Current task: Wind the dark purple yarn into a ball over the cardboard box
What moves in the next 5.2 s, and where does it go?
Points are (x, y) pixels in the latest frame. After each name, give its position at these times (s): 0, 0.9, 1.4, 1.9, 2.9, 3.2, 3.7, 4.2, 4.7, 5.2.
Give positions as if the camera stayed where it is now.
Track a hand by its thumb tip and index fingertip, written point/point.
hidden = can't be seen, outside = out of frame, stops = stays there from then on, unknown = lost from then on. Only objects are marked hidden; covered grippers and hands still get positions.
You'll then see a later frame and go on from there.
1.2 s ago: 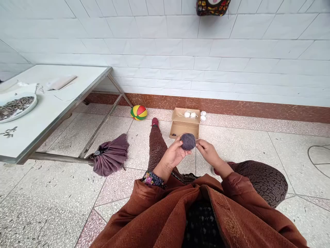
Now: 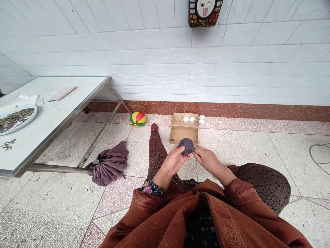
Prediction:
large dark purple yarn ball: (186, 146) (186, 144) (193, 144) (189, 139) (193, 151) (192, 152) (193, 157) (185, 147) (189, 149) (187, 147)
left hand: (186, 147)/(186, 143) (184, 145)/(186, 137) (193, 144)/(194, 132) (192, 140)/(191, 134) (192, 148)/(194, 143) (194, 153)/(195, 146) (195, 157)/(197, 145) (186, 148)/(185, 142) (187, 146)/(192, 140) (192, 150)/(189, 144)
right hand: (193, 154)/(191, 155) (193, 152)/(192, 155) (197, 133)/(196, 136) (193, 143)/(192, 144) (194, 145)/(193, 147) (192, 147)/(194, 149) (193, 146)/(195, 147) (189, 158)/(189, 160) (195, 146)/(193, 149) (190, 152)/(191, 154)

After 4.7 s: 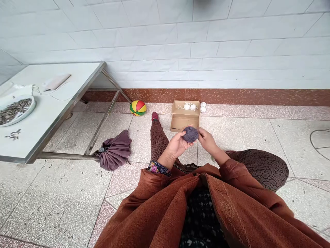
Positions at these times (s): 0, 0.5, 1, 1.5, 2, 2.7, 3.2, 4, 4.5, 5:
large dark purple yarn ball: (190, 134) (187, 134) (189, 134) (188, 136) (185, 130) (188, 132) (191, 139) (190, 140) (184, 135) (190, 138)
left hand: (187, 132)/(193, 126) (192, 136)/(190, 131) (186, 133)/(190, 126) (193, 140)/(188, 128) (185, 131)/(185, 126) (184, 133)/(190, 126) (194, 142)/(192, 132) (192, 143)/(191, 130) (187, 136)/(184, 130) (188, 140)/(193, 130)
right hand: (195, 132)/(194, 135) (191, 138)/(192, 140) (195, 133)/(196, 135) (191, 139)/(193, 141) (193, 139)/(193, 141) (194, 133)/(195, 137) (191, 134)/(193, 136) (192, 133)/(192, 135) (191, 145)/(191, 148) (194, 134)/(194, 138)

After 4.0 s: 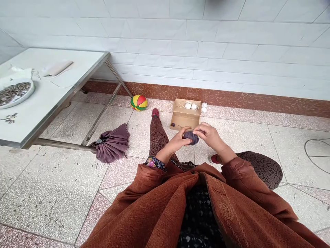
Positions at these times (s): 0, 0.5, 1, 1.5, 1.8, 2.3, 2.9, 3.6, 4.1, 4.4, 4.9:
large dark purple yarn ball: (191, 138) (185, 132) (191, 136) (189, 137) (187, 129) (189, 141) (185, 133) (186, 134) (187, 133) (193, 144) (183, 133)
left hand: (192, 142)/(192, 129) (187, 134)/(185, 128) (189, 137)/(194, 129) (192, 143)/(192, 128) (184, 132)/(188, 123) (191, 147)/(193, 135) (189, 137)/(186, 128) (189, 140)/(188, 129) (190, 138)/(190, 129) (194, 150)/(196, 132) (188, 137)/(185, 127)
right hand: (193, 132)/(193, 134) (191, 143)/(191, 146) (195, 133)/(194, 136) (191, 133)/(191, 135) (194, 134)/(193, 137) (193, 139)/(191, 141) (191, 141)/(191, 144) (192, 139)/(191, 141) (193, 142)/(193, 145) (193, 135)/(193, 138) (190, 143)/(190, 145)

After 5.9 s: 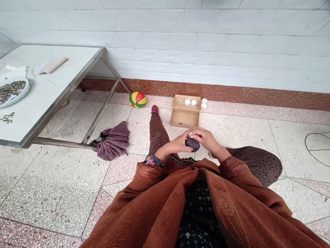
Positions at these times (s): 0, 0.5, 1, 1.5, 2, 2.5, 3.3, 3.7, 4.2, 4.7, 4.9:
large dark purple yarn ball: (192, 144) (186, 135) (184, 130) (187, 130) (192, 140) (190, 140) (193, 141) (184, 133) (187, 133) (193, 140) (192, 137)
left hand: (193, 151)/(195, 130) (187, 143)/(184, 123) (187, 135)/(183, 121) (187, 135)/(189, 121) (191, 145)/(195, 126) (190, 149)/(190, 126) (192, 149)/(195, 128) (187, 140)/(185, 128) (190, 139)/(191, 129) (194, 142)/(194, 127) (190, 138)/(196, 126)
right hand: (191, 135)/(192, 137) (190, 138)/(191, 141) (191, 140)/(191, 142) (192, 136)/(192, 139) (194, 131)/(194, 135) (191, 134)/(193, 137) (195, 132)/(194, 136) (190, 138)/(190, 141) (192, 137)/(193, 141) (195, 128)/(194, 130) (191, 131)/(191, 135)

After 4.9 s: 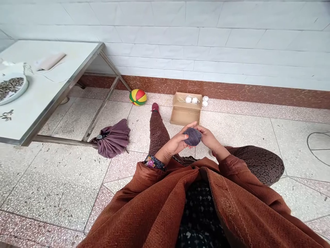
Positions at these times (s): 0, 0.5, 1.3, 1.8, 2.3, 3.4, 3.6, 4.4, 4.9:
large dark purple yarn ball: (192, 136) (181, 126) (191, 132) (187, 129) (186, 127) (184, 127) (185, 126) (184, 129) (188, 131)
left hand: (190, 137)/(197, 125) (182, 124)/(183, 126) (187, 125)/(195, 126) (185, 128)/(191, 127) (184, 124)/(185, 126) (184, 127)/(183, 123) (186, 129)/(184, 124) (186, 132)/(182, 124) (188, 135)/(189, 123)
right hand: (192, 130)/(191, 134) (190, 141)/(188, 143) (197, 128)/(195, 128) (194, 132)/(193, 133) (188, 141)/(187, 143) (188, 141)/(187, 143) (188, 143)/(186, 145) (187, 143)/(187, 146) (193, 131)/(192, 134)

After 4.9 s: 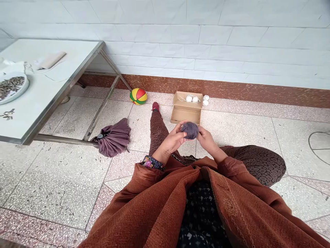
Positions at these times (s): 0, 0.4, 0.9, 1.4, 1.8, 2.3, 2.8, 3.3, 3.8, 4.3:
large dark purple yarn ball: (189, 130) (186, 132) (182, 128) (183, 128) (186, 128) (189, 135) (193, 145) (184, 131) (187, 130) (194, 139)
left hand: (188, 134)/(189, 122) (190, 139)/(185, 122) (186, 132)/(179, 120) (187, 132)/(180, 118) (185, 133)/(184, 119) (187, 139)/(190, 124) (192, 149)/(195, 133) (188, 136)/(182, 122) (188, 135)/(185, 119) (193, 146)/(194, 127)
right hand: (193, 130)/(192, 134) (191, 134)/(191, 136) (186, 143)/(188, 146) (185, 144)/(186, 147) (190, 136)/(189, 140) (193, 134)/(193, 138) (195, 134)/(194, 137) (190, 138)/(189, 141) (189, 140)/(188, 143) (196, 128)/(195, 132)

